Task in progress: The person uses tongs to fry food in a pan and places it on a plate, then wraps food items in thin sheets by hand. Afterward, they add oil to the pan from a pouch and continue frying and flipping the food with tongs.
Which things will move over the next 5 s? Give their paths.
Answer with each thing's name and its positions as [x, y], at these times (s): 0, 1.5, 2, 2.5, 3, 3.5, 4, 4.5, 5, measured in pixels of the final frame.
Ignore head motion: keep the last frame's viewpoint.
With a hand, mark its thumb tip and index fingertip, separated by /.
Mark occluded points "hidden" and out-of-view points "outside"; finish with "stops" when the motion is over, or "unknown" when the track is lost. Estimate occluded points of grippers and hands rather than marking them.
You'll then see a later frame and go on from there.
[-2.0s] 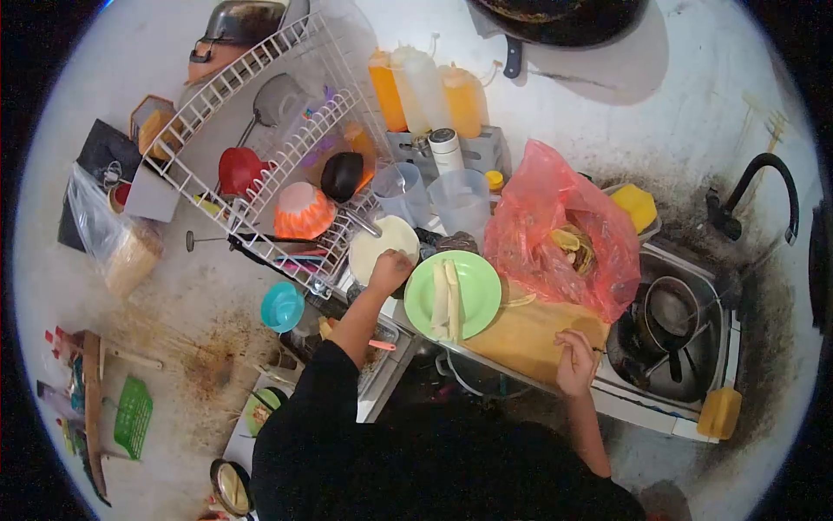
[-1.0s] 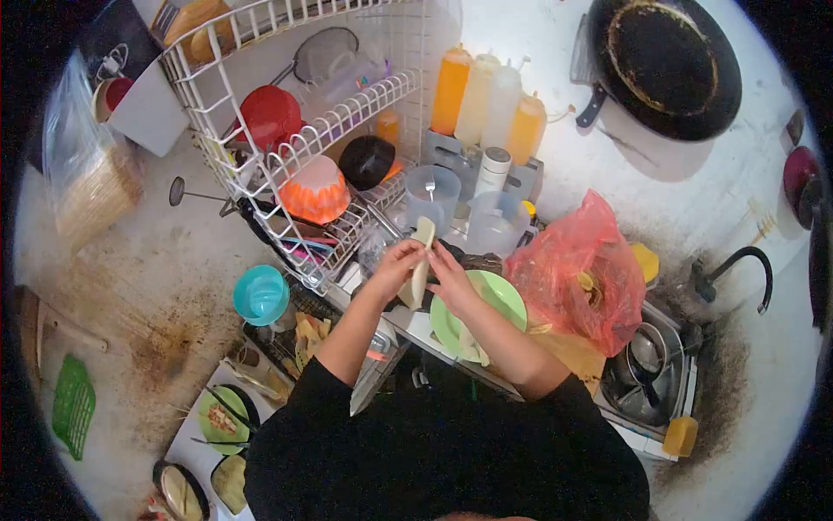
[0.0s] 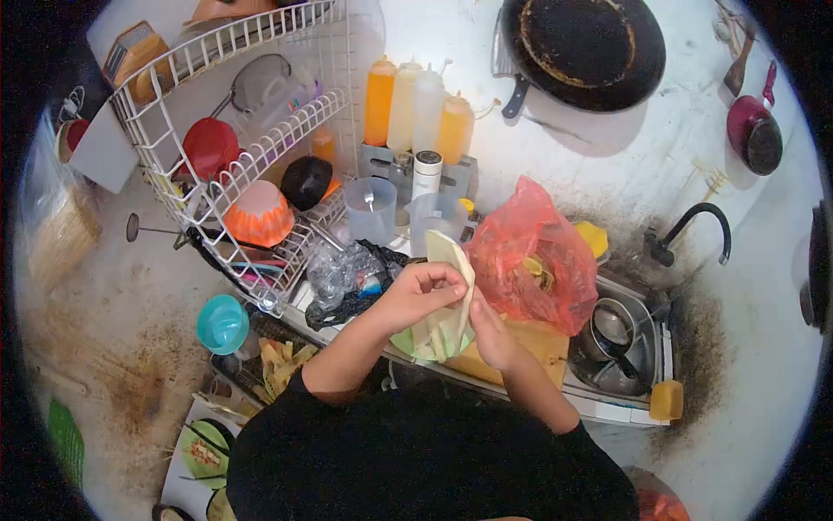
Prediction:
thin round pastry sheet: [450, 293] [500, 350] [479, 355] [443, 340] [430, 343] [420, 365] [409, 361] [411, 379] [381, 396]
thin round pastry sheet: [450, 293] [500, 350] [479, 355] [443, 340] [430, 343] [420, 365] [409, 361] [411, 379] [381, 396]
left hand: [461, 289]/[465, 292] [500, 322]/[501, 323] [471, 316]/[478, 332] [435, 322]/[444, 331] [408, 324]/[418, 329] [412, 314]/[414, 315] [396, 324]/[386, 320] [413, 336]/[405, 330] [403, 368]/[399, 357]
right hand: [473, 299]/[453, 277] [528, 323]/[507, 318] [479, 329]/[472, 325] [452, 309]/[444, 312] [466, 293]/[453, 289] [421, 324]/[426, 323] [429, 321]/[431, 322] [423, 329]/[422, 320] [408, 349]/[395, 338]

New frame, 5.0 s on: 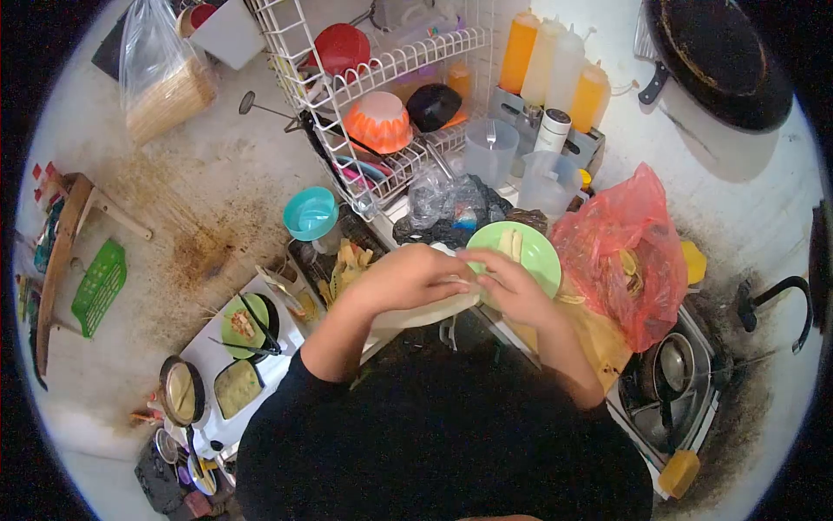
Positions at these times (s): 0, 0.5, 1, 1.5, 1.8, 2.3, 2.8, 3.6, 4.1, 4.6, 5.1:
thin round pastry sheet: [429, 313] [412, 313] [442, 307] [418, 329] [436, 312] [443, 292] [477, 273] [647, 392] [628, 367] [566, 350] [636, 318]
thin round pastry sheet: [429, 313] [417, 310] [448, 300] [428, 321] [440, 303] [441, 270] [435, 225] [395, 175] [446, 197] stops
left hand: [463, 292]/[463, 280] [433, 288]/[437, 277] [446, 274]/[443, 262] [454, 292]/[458, 288] [451, 265]/[450, 268] [421, 209]/[417, 213] [403, 170]/[399, 176] [411, 121]/[404, 124] [493, 202]/[487, 187] [549, 339]/[560, 331] [625, 286]/[625, 283]
right hand: [476, 277]/[467, 261] [472, 288]/[472, 281] [470, 280]/[467, 273] [471, 302]/[466, 292] [482, 324]/[487, 321] [498, 335]/[500, 337] [524, 327]/[533, 333] [671, 393]/[680, 402] [655, 389]/[655, 381] [589, 357]/[614, 332] [663, 355]/[666, 353]

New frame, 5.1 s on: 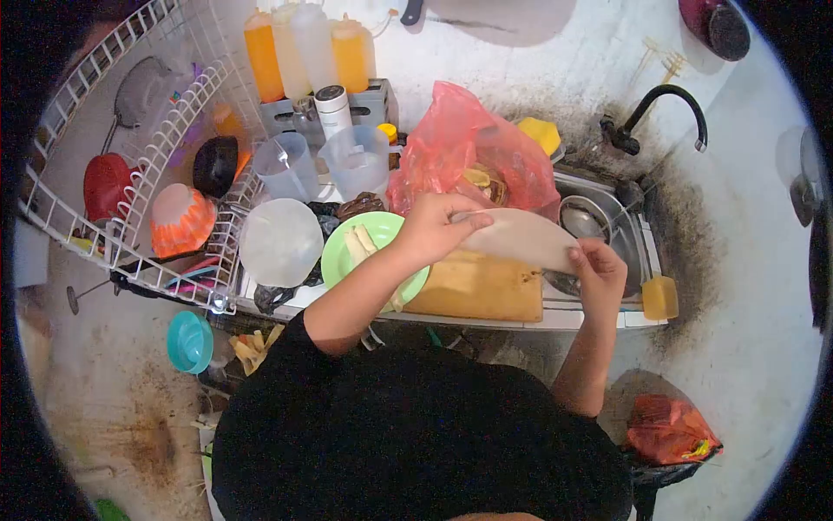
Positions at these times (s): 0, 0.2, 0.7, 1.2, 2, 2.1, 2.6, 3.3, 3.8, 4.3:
thin round pastry sheet: [518, 240] [496, 271] [517, 253] [489, 283] [488, 278] [491, 280] stops
banana slice: [446, 247] [446, 247] [446, 247] [446, 247] [446, 247] [446, 247] [446, 247] [443, 251] [447, 253] [490, 272]
left hand: [485, 220]/[484, 216] [486, 229]/[481, 226] [496, 280]/[509, 267] [472, 321]/[482, 310] [468, 314]/[479, 301] [469, 317]/[478, 304] [471, 321]/[477, 301] [425, 328]/[432, 311] [390, 320]/[398, 302] [387, 293]/[394, 276]
right hand: [569, 250]/[571, 246] [563, 251]/[563, 250] [573, 278]/[573, 271] [521, 285]/[519, 268] [503, 257]/[511, 239] [490, 274]/[496, 248] [480, 277]/[482, 251] [453, 257]/[440, 240] [455, 261]/[452, 248] [504, 279]/[506, 263]

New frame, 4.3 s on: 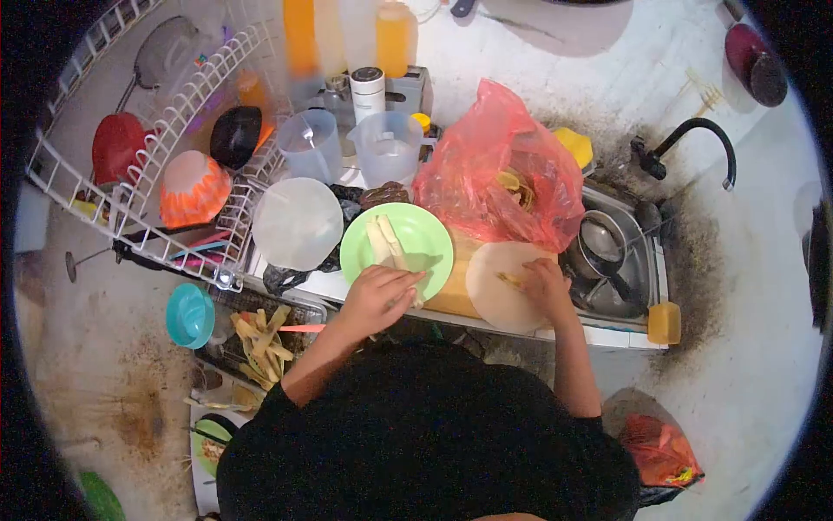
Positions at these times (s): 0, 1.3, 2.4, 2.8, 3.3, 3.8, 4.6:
plastic bag of chocolate paste: [385, 195] [385, 195] [462, 264] [516, 288] [540, 285] [538, 283] [533, 281]
left hand: [411, 292]/[421, 275] [297, 310]/[294, 291] [465, 302]/[461, 278] [503, 332]/[494, 282] [456, 332]/[454, 308] [511, 267]/[515, 247] [504, 271]/[507, 258]
right hand: [524, 287]/[527, 272] [410, 195]/[405, 188] [492, 259]/[454, 236] [543, 271]/[516, 269] [525, 279]/[528, 270] stops

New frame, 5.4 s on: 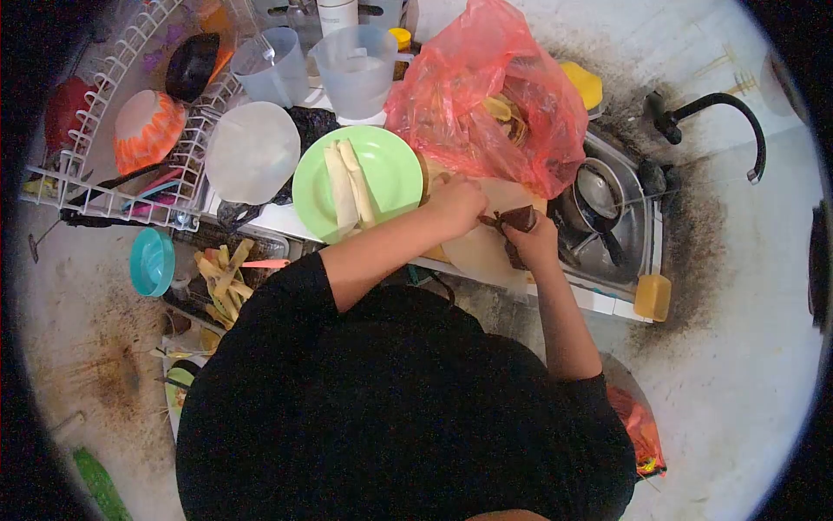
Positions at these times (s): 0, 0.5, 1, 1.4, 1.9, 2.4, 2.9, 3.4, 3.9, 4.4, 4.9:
plastic bag of chocolate paste: [518, 229] [532, 240] [561, 234] [493, 208] [366, 111] [347, 120] stops
left hand: [473, 224]/[476, 213] [471, 224]/[473, 215] [484, 234]/[492, 196] [498, 253]/[502, 199] [358, 144]/[347, 85] [319, 126]/[310, 67] [472, 256]/[482, 238] [474, 223]/[478, 212] [476, 224]/[477, 217] stops
right hand: [507, 228]/[515, 219] [524, 237]/[537, 227] [559, 223]/[561, 212] [503, 201]/[503, 178] [392, 101]/[395, 99] [380, 118]/[378, 111] [528, 223]/[507, 204] [507, 238]/[491, 225] [524, 245]/[510, 233] [502, 263]/[498, 240] [505, 255]/[505, 234]

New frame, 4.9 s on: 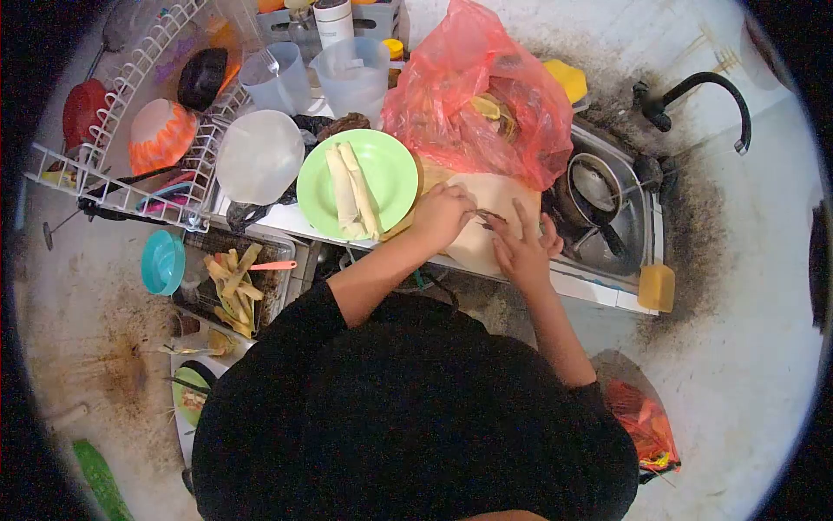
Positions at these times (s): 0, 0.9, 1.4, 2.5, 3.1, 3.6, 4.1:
left hand: [469, 215]/[471, 211] [469, 215]/[471, 212] [459, 228]/[461, 214] [464, 265]/[475, 250] [469, 253]/[470, 246] [468, 241]/[469, 229] [461, 234]/[472, 222]
right hand: [499, 244]/[497, 222] [530, 239]/[526, 230] [531, 246]/[534, 237] [516, 263]/[530, 249] [513, 274]/[521, 260] [517, 257]/[521, 254] [520, 253]/[519, 247]

